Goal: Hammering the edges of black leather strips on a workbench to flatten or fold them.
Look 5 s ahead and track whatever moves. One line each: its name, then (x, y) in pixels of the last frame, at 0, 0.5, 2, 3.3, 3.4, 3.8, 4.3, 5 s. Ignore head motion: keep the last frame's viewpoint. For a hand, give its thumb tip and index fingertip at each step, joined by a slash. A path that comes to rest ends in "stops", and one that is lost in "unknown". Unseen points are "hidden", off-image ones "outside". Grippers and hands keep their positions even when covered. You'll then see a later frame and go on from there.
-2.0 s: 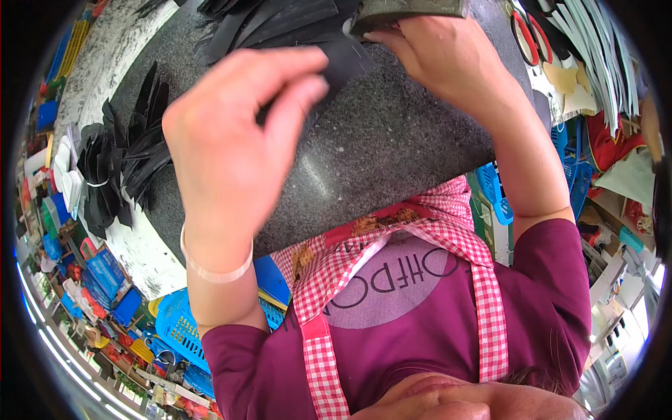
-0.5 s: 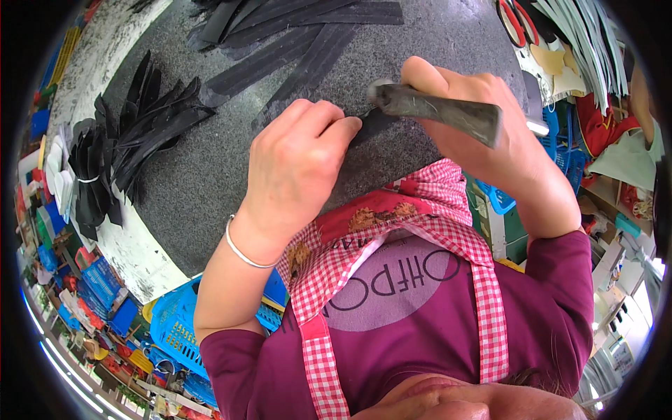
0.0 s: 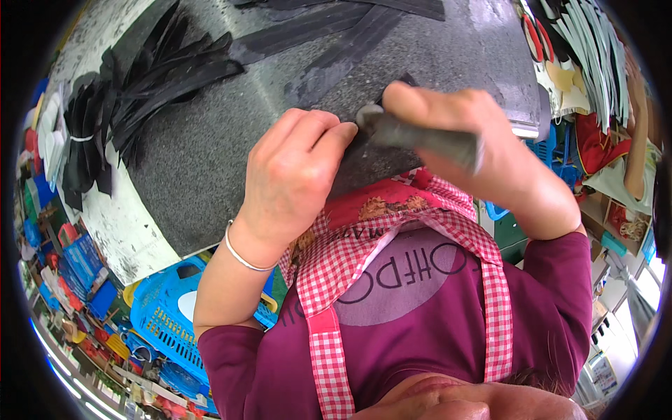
metal hammer: (420, 138) (403, 151) (497, 131) (490, 117) (490, 119) (510, 93) (495, 86) (485, 81)
black leather strip: (355, 142) (343, 156) (395, 70) (397, 138) (398, 138) (398, 138) (400, 138) (404, 139)
left hand: (335, 142)/(342, 131) (315, 171)/(321, 153) (345, 71)/(354, 51) (409, 83)/(424, 72) (408, 85)/(421, 74) (395, 85)/(413, 74) (405, 90)/(419, 76) (408, 97)/(410, 83)
right hand: (391, 129)/(394, 116) (378, 145)/(369, 124) (456, 145)/(475, 129) (467, 113)/(474, 96) (463, 114)/(474, 98) (466, 94)/(480, 86) (460, 96)/(474, 82) (452, 87)/(466, 79)

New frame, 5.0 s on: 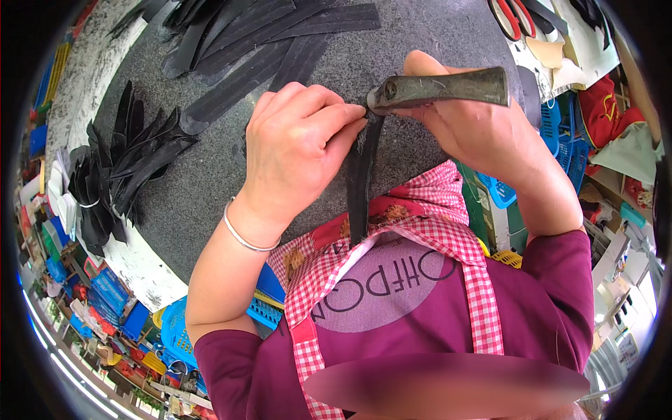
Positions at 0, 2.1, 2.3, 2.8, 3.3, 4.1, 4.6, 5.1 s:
metal hammer: (441, 89) (432, 182) (423, 177) (425, 178) (417, 183) (413, 190) (414, 192) (434, 179)
left hand: (358, 127)/(355, 114) (365, 104)/(365, 107) (356, 93)/(357, 82) (363, 92)/(354, 90) (362, 75)/(361, 72) (375, 86)/(377, 72) (385, 95)/(381, 88) (371, 104)/(382, 91)
right hand: (404, 106)/(418, 93) (401, 163)/(420, 146) (399, 164)/(416, 142) (400, 163)/(417, 145) (396, 163)/(418, 150) (415, 170)/(423, 157) (399, 167)/(426, 160) (406, 166)/(425, 148)

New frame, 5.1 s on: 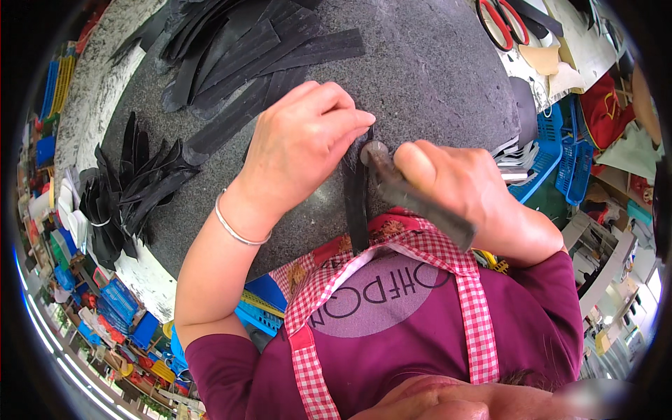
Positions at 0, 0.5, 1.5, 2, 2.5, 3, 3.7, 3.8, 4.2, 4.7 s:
metal hammer: (418, 202) (456, 110) (433, 116) (421, 115) (412, 108) (406, 116) (411, 117) (416, 98) (423, 85) (408, 104)
black leather strip: (355, 190) (346, 192) (343, 194) (352, 194) (354, 196) (359, 199) (362, 203) (361, 159) (346, 151) (332, 163)
left hand: (356, 129)/(365, 116) (348, 130)/(358, 121) (344, 134)/(349, 122) (344, 139)/(346, 128) (344, 148)/(343, 137) (344, 153)/(342, 141) (354, 156)/(350, 150) (342, 143)/(339, 136) (336, 148)/(343, 130) (321, 167)/(322, 155)
right hand: (390, 190)/(407, 171) (413, 125)/(423, 110) (406, 128)/(410, 114) (396, 127)/(401, 115) (389, 125)/(394, 112) (383, 123)/(383, 105) (381, 133)/(387, 112) (387, 122)/(395, 104) (400, 111)/(401, 95) (386, 119)/(384, 113)

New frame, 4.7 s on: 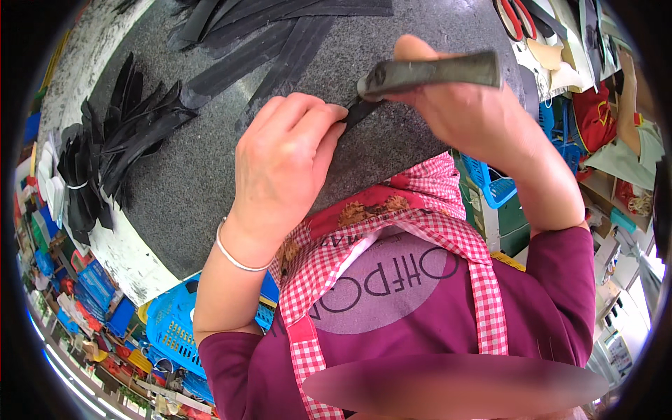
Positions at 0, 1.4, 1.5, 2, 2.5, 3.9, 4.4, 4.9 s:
metal hammer: (430, 72) (376, 179) (369, 160) (436, 100) outside (441, 104) (410, 129) (379, 161)
black leather strip: (352, 118) (348, 130) (377, 93) (352, 124) (153, 119) stops
black leather strip: (292, 63) (292, 63) (292, 63) (292, 63) (325, 38) (354, 138) (324, 160) (315, 175)
left hand: (331, 128)/(335, 114) (319, 187)/(314, 176) (319, 190)/(313, 179) (334, 166)/(333, 151) (309, 48)/(300, 35) (331, 147)/(348, 123) (303, 168)/(310, 154) (288, 187)/(292, 174)
right hand: (405, 86)/(407, 77) (350, 170)/(340, 158) (353, 162)/(349, 152) (398, 116)/(409, 100) outside (413, 116)/(428, 107) (390, 128)/(391, 125) (357, 137)/(349, 136)

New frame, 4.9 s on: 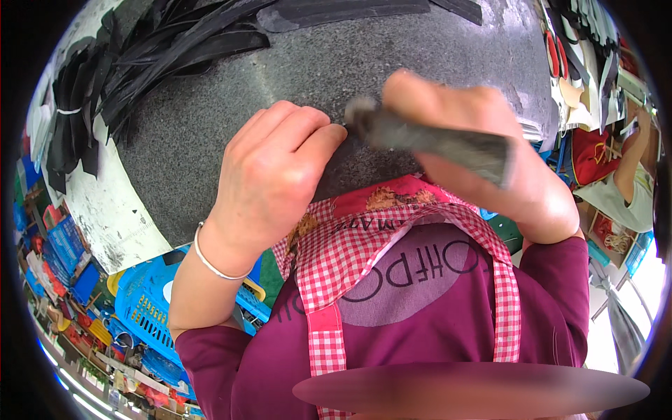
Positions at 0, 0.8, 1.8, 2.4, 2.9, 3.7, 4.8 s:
metal hammer: (430, 141) (389, 133) (480, 113) (484, 117) (505, 95) (478, 95) (462, 87)
black leather strip: (346, 147) (321, 156) (351, 128) (378, 157) (381, 157) (387, 154) (387, 160)
left hand: (320, 151)/(328, 138) (305, 171)/(304, 157) (336, 63)/(339, 48) (383, 96)/(397, 85) (379, 100)/(402, 91) (393, 99)/(394, 88) (375, 108)/(380, 98)
right hand: (410, 114)/(410, 110) (372, 140)/(371, 126) (437, 125)/(453, 109) (447, 120)/(465, 112) (469, 91)/(483, 96) (453, 98)/(461, 96) (435, 93)/(439, 65)

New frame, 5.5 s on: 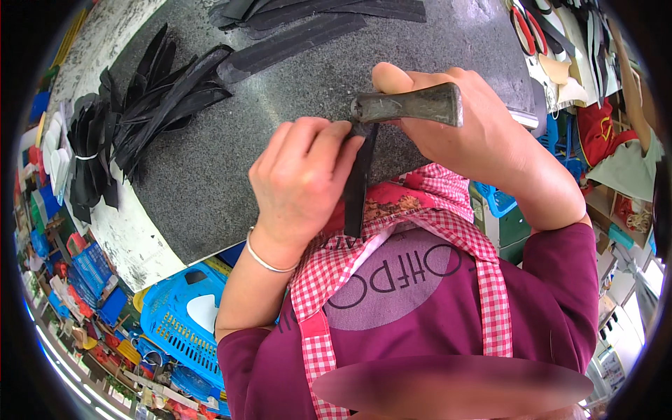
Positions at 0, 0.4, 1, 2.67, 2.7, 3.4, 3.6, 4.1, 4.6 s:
metal hammer: (407, 105) (419, 96) (440, 72) (387, 147) (384, 169) (468, 9) outside (469, 64) (468, 113)
black leather strip: (357, 181) (368, 165) (376, 112) (318, 168) (332, 137) (159, 148) stops
black leather strip: (290, 43) (290, 43) (290, 43) (290, 43) (290, 43) (290, 43) (331, 42) (389, 110) (387, 121)
left hand: (348, 143)/(347, 128) (352, 141)/(349, 136) (356, 114)/(364, 102) (315, 181)/(312, 170) (315, 181)/(312, 169) (112, 153)/(104, 139) (309, 52)/(303, 40) (371, 121)/(378, 88) (373, 114)/(383, 98)
right hand: (388, 116)/(397, 97) (397, 110)/(398, 93) (417, 94)/(415, 71) (364, 148)/(362, 139) (367, 149)/(366, 139) (425, 32)/(428, 16) (392, 7)/outside (420, 78)/(435, 62) (432, 119)/(447, 108)

